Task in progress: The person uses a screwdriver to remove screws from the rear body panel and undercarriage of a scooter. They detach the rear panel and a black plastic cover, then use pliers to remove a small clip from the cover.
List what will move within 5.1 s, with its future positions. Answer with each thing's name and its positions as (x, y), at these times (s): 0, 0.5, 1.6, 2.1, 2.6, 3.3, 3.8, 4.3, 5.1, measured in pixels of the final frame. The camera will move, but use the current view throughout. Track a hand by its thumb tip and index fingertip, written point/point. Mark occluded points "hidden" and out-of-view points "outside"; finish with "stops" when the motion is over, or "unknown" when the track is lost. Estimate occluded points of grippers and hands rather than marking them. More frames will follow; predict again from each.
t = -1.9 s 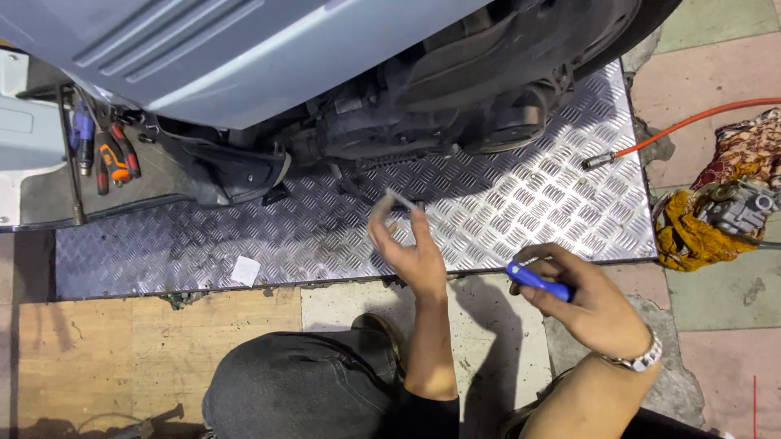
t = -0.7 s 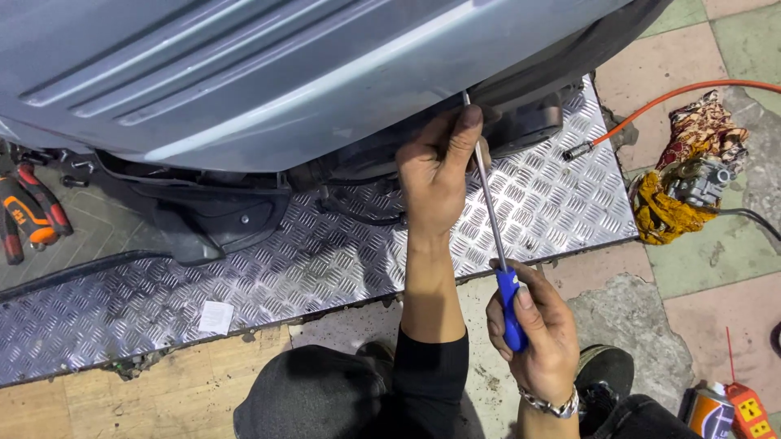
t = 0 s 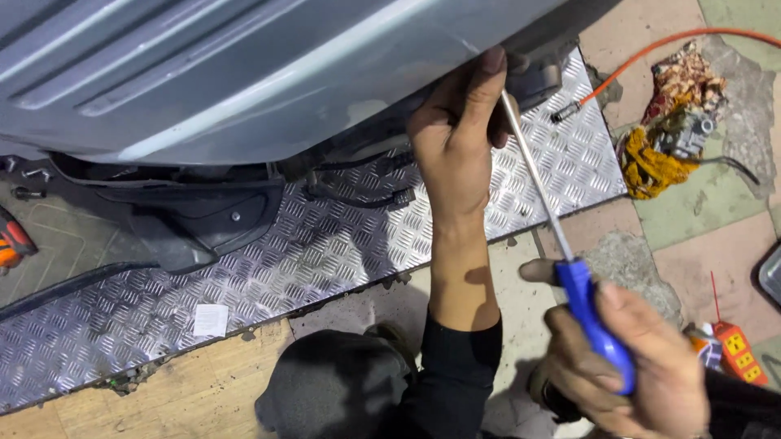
blue-handled screwdriver: (555, 229) (577, 212) (573, 223) (561, 224) (570, 224) (572, 221) (574, 211) (563, 217) (508, 202)
left hand: (493, 72)/(510, 73) (523, 101)/(550, 98) (529, 115)/(555, 120) (532, 120)/(557, 117) (527, 117)/(555, 112) (533, 127)/(566, 82) (534, 111)/(537, 82) (509, 49)/(496, 80) (460, 122)/(478, 124)
right hand: (608, 289)/(530, 276) (581, 304)/(582, 256) (599, 306)/(600, 278) (586, 300)/(557, 285) (589, 232)/(556, 251) (566, 215)/(570, 220) (570, 214)/(581, 220) (556, 231)/(571, 233) (506, 218)/(510, 220)

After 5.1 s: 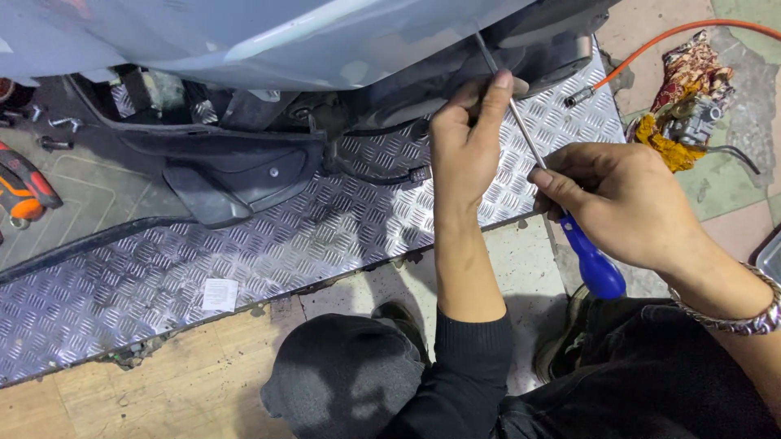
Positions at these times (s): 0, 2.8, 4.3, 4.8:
blue-handled screwdriver: (542, 165) (535, 182) (539, 170) (539, 178)
left hand: (500, 83)/(515, 87) (501, 70)/(520, 79) (522, 110)/(532, 136) (478, 33)/(493, 50)
right hand: (540, 179)/(540, 184) (534, 255)/(560, 230) (540, 185)/(542, 194) (526, 184)/(542, 186)

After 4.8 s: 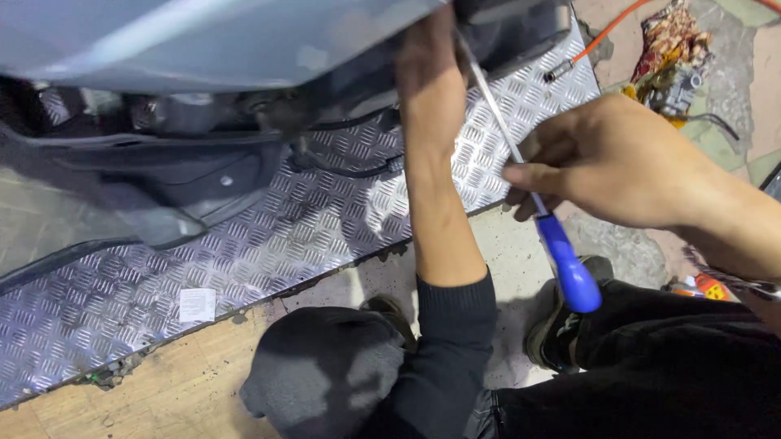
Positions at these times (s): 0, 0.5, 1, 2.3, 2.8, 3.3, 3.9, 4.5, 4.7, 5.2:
blue-handled screwdriver: (522, 171) (555, 198) (653, 181) (574, 178) (563, 185) (573, 184) (598, 124) (616, 91) (614, 92) (642, 88)
left hand: (446, 9)/(465, 27) (460, 53)/(474, 64) (527, 81)/(540, 88) (536, 141)/(553, 164) (526, 151)/(543, 168) (537, 148)/(551, 164) (593, 52)/(604, 80) (610, 1)/(611, 40) (610, 1)/(611, 39) outside/(621, 25)
right hand: (509, 178)/(526, 178) (548, 208)/(587, 208) (641, 177)/(648, 184) unknown

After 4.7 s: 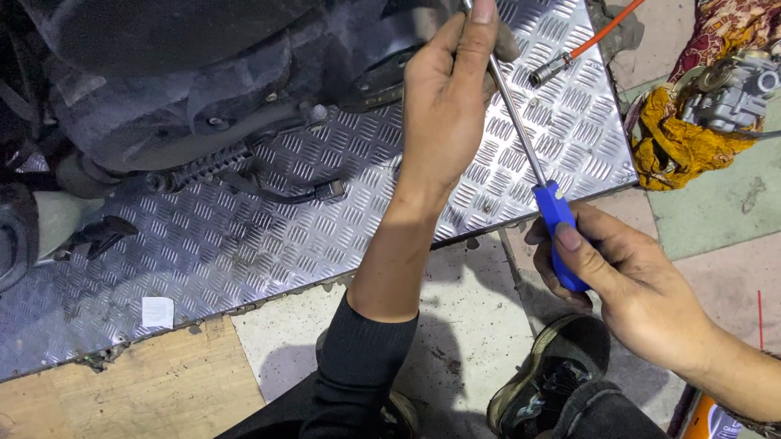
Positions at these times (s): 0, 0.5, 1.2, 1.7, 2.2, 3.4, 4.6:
blue-handled screwdriver: (525, 144) (558, 144) (519, 115) (529, 123) (528, 121) (549, 106) (549, 149)
left hand: (478, 13)/(512, 65) outside/(520, 45) (500, 27)/(511, 73) (518, 67)/(541, 116) (513, 61)/(543, 99) (505, 46)/(537, 44) outside/(500, 21)
right hand: (563, 230)/(535, 243) (584, 241)/(580, 236) (550, 208)/(504, 199) (549, 230)/(563, 177) (562, 243)/(588, 180) (572, 129)/(548, 150) (528, 131)/(534, 142)

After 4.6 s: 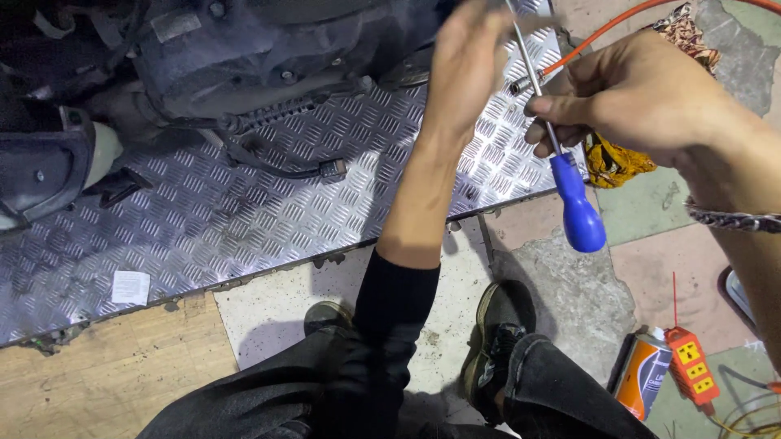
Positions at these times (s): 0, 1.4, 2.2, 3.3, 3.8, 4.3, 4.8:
blue-handled screwdriver: (548, 124) (649, 94) (658, 79) (675, 52) (682, 65) (661, 77) (649, 62)
left hand: (504, 6)/(516, 26) outside/(631, 1) outside outside outside outside outside
right hand: (537, 106)/(539, 117) (632, 34)/(629, 81) outside/(637, 45) (674, 161)/(715, 110) (717, 173)/(722, 145) (704, 163)/(673, 146) (659, 73)/(645, 78)

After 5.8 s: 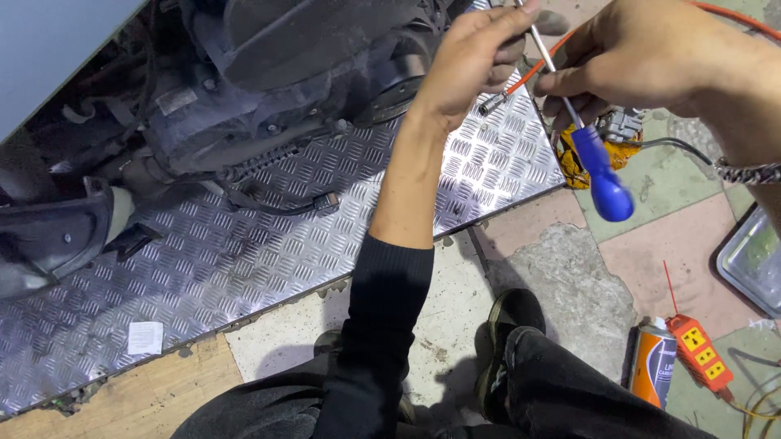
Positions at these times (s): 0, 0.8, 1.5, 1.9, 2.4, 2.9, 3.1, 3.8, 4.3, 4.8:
blue-handled screwdriver: (566, 102) (569, 117) (520, 210) (490, 186) (484, 138) (490, 129) (506, 127) (512, 75) (526, 78) (519, 75)
left hand: (527, 0)/(545, 28) outside/(481, 22) (474, 123)/(502, 141) (461, 110)/(476, 130) (471, 72)/(497, 97) (461, 39)/(487, 84) (461, 34)/(493, 76) outside/(499, 19) (489, 12)/(501, 64) (507, 26)/(508, 94)
right hand: (551, 87)/(559, 76) (557, 129)/(586, 113) (512, 199)/(515, 223) (505, 263)/(493, 239) (531, 229)/(532, 200) (527, 212)/(522, 189) (533, 209)/(542, 169) (545, 179)/(570, 117) (564, 180)/(577, 136) (548, 169)/(565, 129)

